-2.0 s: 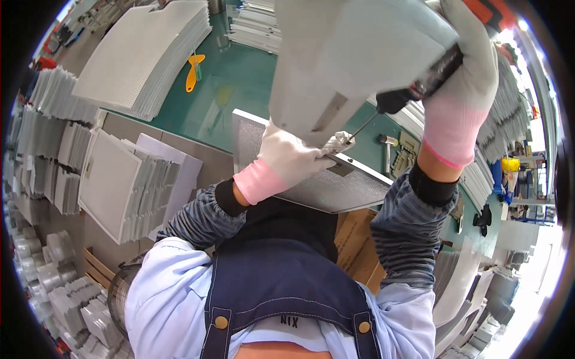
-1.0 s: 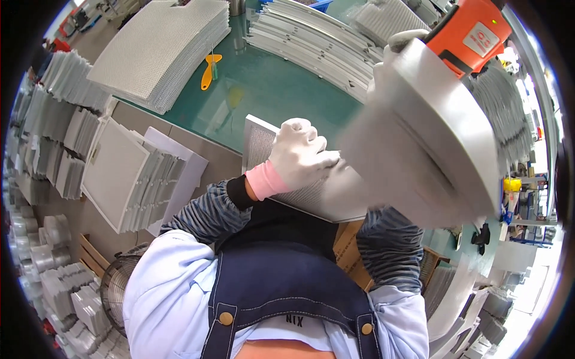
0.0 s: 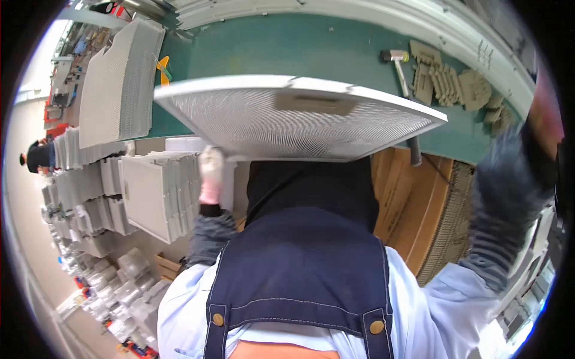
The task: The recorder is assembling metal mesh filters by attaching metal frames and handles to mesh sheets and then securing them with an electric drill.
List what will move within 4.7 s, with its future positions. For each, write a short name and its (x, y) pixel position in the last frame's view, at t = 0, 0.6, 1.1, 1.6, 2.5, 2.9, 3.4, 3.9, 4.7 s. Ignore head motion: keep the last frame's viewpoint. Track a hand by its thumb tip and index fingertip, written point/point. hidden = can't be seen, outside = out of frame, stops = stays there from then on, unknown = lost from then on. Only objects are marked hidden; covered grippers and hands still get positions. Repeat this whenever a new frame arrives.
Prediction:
framed metal mesh filter: (301, 124) (236, 50) (524, 89) (225, 150) (287, 125) (280, 125) (276, 133) (94, 139) (107, 202)
small hammer with black grip: (406, 94) (406, 94) (406, 94) (406, 94) (390, 79) (301, 44) (387, 68) stops
left hand: (218, 152)/(218, 145) (167, 82)/(175, 76) (187, 47)/(186, 20) (195, 94)/(198, 79) (229, 70)/(229, 49) (236, 68)/(237, 46) (246, 59)/(252, 43) (119, 188)/(118, 177) (177, 164)/(160, 149)
right hand: (529, 74)/(512, 40) (542, 120)/(524, 79) (513, 147)/(511, 134) (418, 225)/(411, 221) (357, 73)/(349, 64) (266, 55)/(265, 51) (398, 162)/(380, 145) (313, 54)/(286, 28) (299, 102)/(288, 87)

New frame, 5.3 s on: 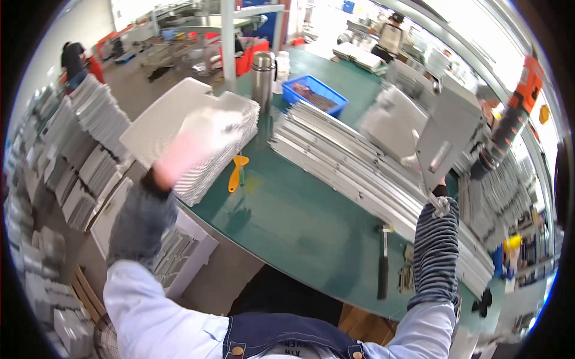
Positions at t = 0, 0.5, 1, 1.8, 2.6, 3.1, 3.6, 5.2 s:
notched metal mesh sheet: (171, 121) (175, 115) hidden (166, 129) (115, 112) (201, 187) (311, 258) (309, 249)
corrugated metal mesh sheet: (400, 126) (403, 138) (374, 128) (390, 125) (416, 133) (529, 192) (383, 306) hidden
notched metal mesh sheet: hidden hidden hidden hidden hidden hidden outside (455, 353)
left hand: (235, 138)/(229, 129) (246, 108)/(229, 93) (100, 62)/(101, 35) (241, 144)/(232, 120) (94, 52)/(90, 36) unknown
right hand: (394, 153)/(394, 144) (406, 155)/(410, 136) (435, 142)/(440, 131) (408, 149)/(405, 136) (469, 114)/(471, 104) (549, 207)/(556, 191) (433, 287)/(433, 277) (443, 352)/(462, 347)

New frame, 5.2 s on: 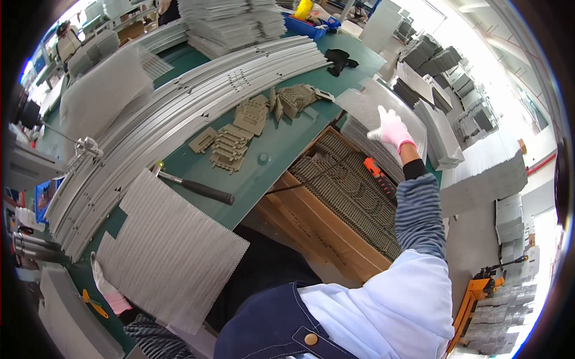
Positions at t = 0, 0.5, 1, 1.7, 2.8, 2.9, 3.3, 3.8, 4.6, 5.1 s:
notched metal mesh sheet: (171, 251) (166, 259) (176, 252) (164, 256) (201, 294) (199, 299) (201, 272) (195, 280) stops
notched metal mesh sheet: (382, 117) (475, 83) (164, 263) hidden hidden hidden hidden hidden hidden hidden
olive plastic filter handle: (203, 140) (203, 140) (203, 140) (203, 140) (203, 140) (203, 140) (205, 142) (144, 190) (143, 237) (147, 246)
left hand: (93, 263)/(94, 251) (106, 265)/(100, 253) (99, 248)/(110, 237) (98, 259)/(93, 251) (115, 302)/(93, 296) (157, 279)/(153, 271) (166, 243)/(163, 241) (171, 246)/(160, 220) (151, 257)/(146, 250) (143, 256)/(143, 248)
right hand: (368, 133)/(378, 108) (506, 107)/(506, 100) (207, 201)/(197, 189) (201, 199)/(193, 179) (199, 220)/(194, 218) (195, 224)/(190, 222) (214, 138)/(211, 134) (158, 181)/(146, 176) (152, 227)/(148, 228) (171, 251)/(156, 236)

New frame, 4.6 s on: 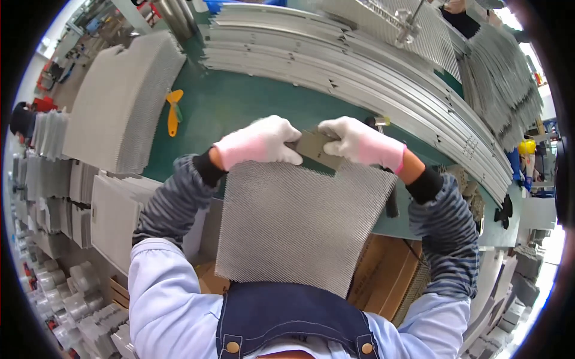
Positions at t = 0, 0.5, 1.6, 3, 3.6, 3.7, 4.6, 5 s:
notched metal mesh sheet: (296, 224) (296, 225) (291, 227) (305, 213) (311, 226) (305, 235) (263, 268) (275, 269)
olive plastic filter handle: (318, 148) (315, 160) (304, 151) (323, 161) (367, 188) (365, 202) (332, 239) (319, 248)
long aluminum frame strip: hidden hidden hidden (399, 81) (401, 95) (458, 91) (276, 128) (334, 170)
left hand: (292, 162)/(291, 150) (290, 154)/(294, 146) (277, 170)/(278, 129) (224, 128)/(233, 119) (269, 142)/(282, 113) (261, 152)/(272, 116) (218, 188)/(233, 169) (173, 202)/(174, 153)
right hand: (328, 149)/(319, 142) (316, 183)/(316, 155) (303, 176)/(312, 131) (449, 138)/(450, 135) (518, 240)/(522, 231) (517, 257)/(522, 244) (277, 196)/(276, 175) (420, 232)/(416, 212)

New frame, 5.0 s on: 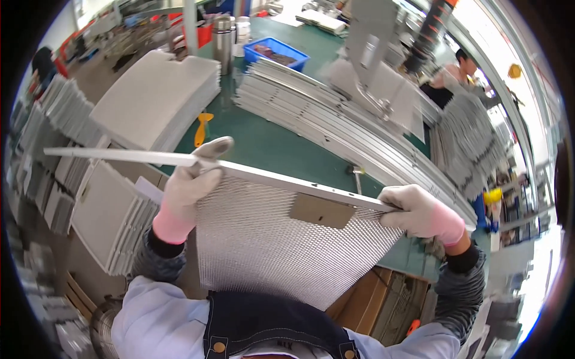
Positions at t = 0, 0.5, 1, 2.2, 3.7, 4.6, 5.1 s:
notched metal mesh sheet: (283, 238) (309, 253) (317, 252) (301, 243) (297, 249) (285, 210) (268, 41)
olive plastic filter handle: (321, 211) (318, 229) (317, 224) (368, 215) (319, 197) (315, 152) outside
long aluminum frame strip: (323, 191) (301, 209) (293, 206) (377, 179) (315, 184) (320, 132) outside
left hand: (220, 173)/(226, 144) (202, 166)/(207, 149) (208, 159)/(211, 142) (294, 154)/(288, 145) (244, 199)/(250, 202) (207, 245)/(211, 243) (141, 113)/(155, 107)
right hand: (384, 220)/(381, 210) (401, 247)/(388, 235) (403, 254)/(397, 230) (378, 197)/(373, 178) (347, 268)/(337, 269) (353, 248)/(349, 241) (429, 111)/(410, 91)

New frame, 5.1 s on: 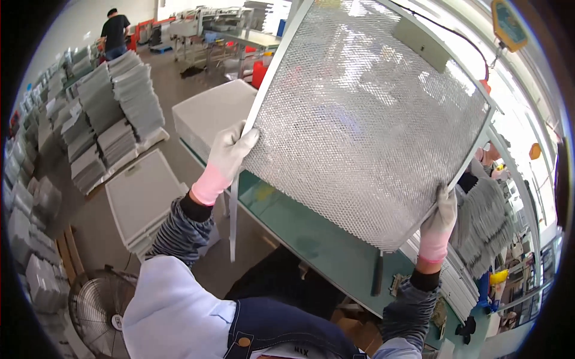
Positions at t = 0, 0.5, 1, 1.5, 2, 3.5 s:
notched metal mesh sheet: (364, 121) (391, 173) (342, 265) (345, 270) (343, 273) (338, 269)
olive plastic filter handle: (420, 45) (346, 101) (282, 246) (296, 248) (297, 250) hidden
long aluminum frame strip: (431, 36) (342, 86) (271, 242) (289, 241) (290, 245) (269, 255)
left hand: (260, 130)/(267, 131) (315, 254)/(318, 248) (355, 193)/(368, 181) (360, 237)/(357, 229) (349, 240)/(344, 225) (319, 266)/(354, 242)
right hand: (449, 189)/(439, 174) (476, 180)/(465, 168) (382, 246)/(375, 238) (380, 251)/(376, 248) (378, 255)/(370, 249) (400, 272)/(400, 274)

